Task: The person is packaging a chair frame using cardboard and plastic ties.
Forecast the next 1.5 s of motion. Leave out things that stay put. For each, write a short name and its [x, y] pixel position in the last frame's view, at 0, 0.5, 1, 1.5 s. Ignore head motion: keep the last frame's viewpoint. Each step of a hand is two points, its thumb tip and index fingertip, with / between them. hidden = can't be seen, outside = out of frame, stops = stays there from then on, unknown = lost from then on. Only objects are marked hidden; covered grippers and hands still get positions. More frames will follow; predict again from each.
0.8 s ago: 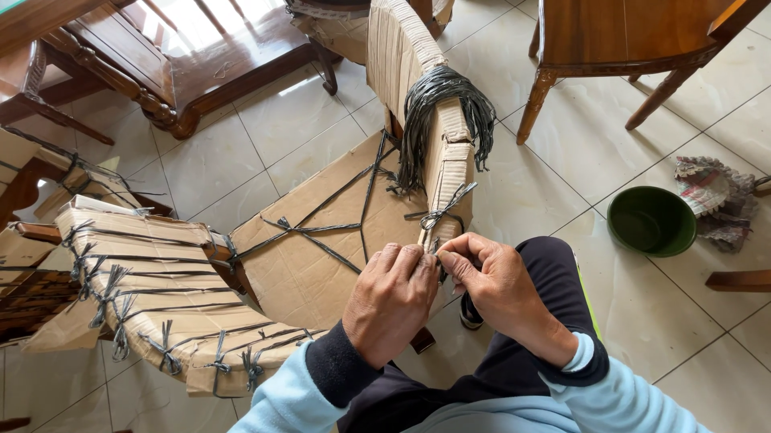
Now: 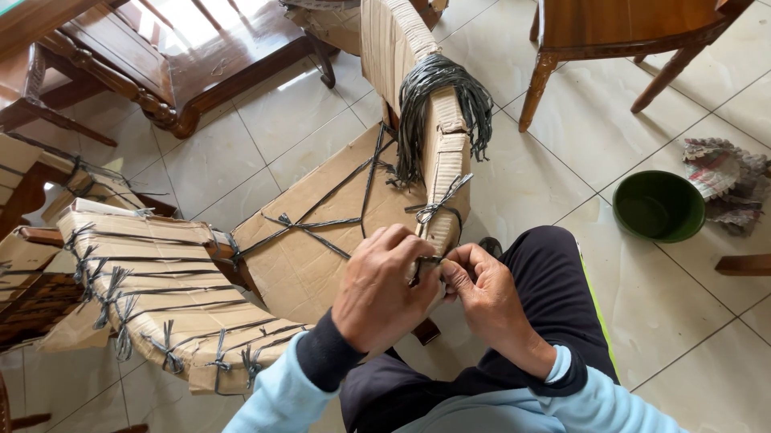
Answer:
left hand: [432, 269]/[429, 253] [434, 250]/[425, 253] [427, 263]/[430, 234] [367, 181]/[355, 164]
right hand: [445, 268]/[443, 270] [444, 262]/[440, 273] [447, 265]/[443, 277] [467, 264]/[456, 257]

